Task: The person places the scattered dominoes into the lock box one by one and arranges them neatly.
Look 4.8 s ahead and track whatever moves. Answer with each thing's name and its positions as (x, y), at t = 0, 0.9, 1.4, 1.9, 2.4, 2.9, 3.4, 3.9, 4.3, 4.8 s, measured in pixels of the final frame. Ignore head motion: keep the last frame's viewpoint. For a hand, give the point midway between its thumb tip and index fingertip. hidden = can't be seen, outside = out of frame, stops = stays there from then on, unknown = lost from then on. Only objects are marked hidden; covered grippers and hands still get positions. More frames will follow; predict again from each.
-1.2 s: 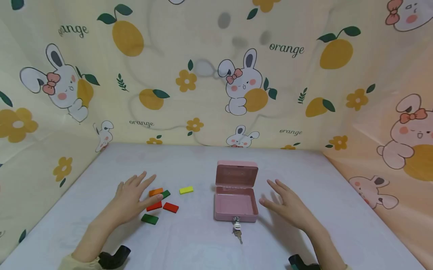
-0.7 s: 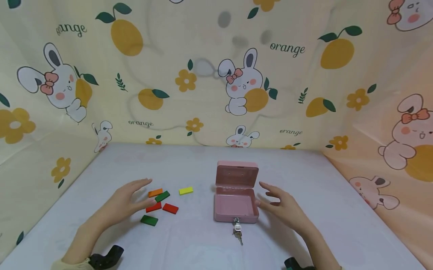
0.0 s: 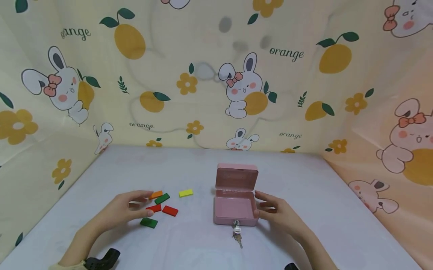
left hand: (159, 202) (160, 207) (160, 208) (159, 210) (159, 211) (163, 211) (166, 210) stops

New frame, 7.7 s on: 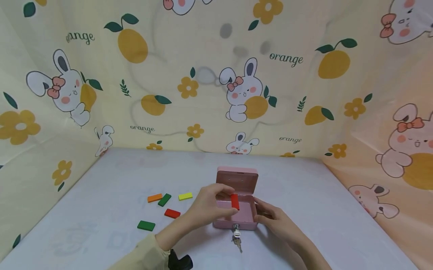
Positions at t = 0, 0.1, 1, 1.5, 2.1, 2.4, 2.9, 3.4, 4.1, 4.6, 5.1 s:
red domino: (235, 202) (238, 203) (247, 208) (250, 209) stops
left hand: (240, 200) (243, 202) (252, 207) (254, 209) (253, 210) (253, 210) (254, 210) (255, 210) (239, 201) (212, 197) (185, 203)

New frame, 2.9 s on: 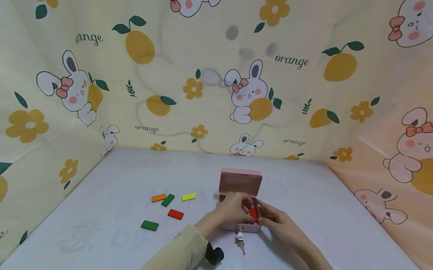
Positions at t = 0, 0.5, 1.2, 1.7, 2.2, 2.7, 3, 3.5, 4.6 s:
left hand: (257, 213) (258, 213) (243, 203) (215, 198) (189, 204) (177, 212) (178, 213) (184, 215) (185, 215)

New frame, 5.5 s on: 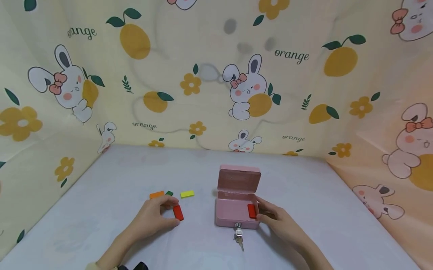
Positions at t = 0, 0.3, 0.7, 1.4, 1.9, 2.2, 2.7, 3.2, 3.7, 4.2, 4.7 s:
red domino: (178, 213) (178, 212) (181, 210) (185, 207) (191, 205) (197, 205) (215, 201) (224, 199) (233, 202) (237, 205) (240, 206)
left hand: (183, 212) (184, 211) (186, 211) (190, 208) (195, 206) (202, 206) (220, 200) (229, 198) (238, 201) (243, 205) (245, 206)

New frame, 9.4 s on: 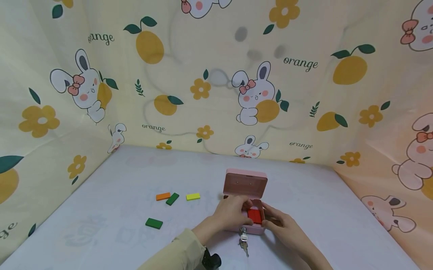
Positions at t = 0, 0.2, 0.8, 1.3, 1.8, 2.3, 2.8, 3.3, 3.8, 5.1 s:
left hand: (257, 213) (256, 213) (256, 213) (257, 212) (249, 206) (220, 209) (175, 206) (159, 212) (160, 213) (166, 216)

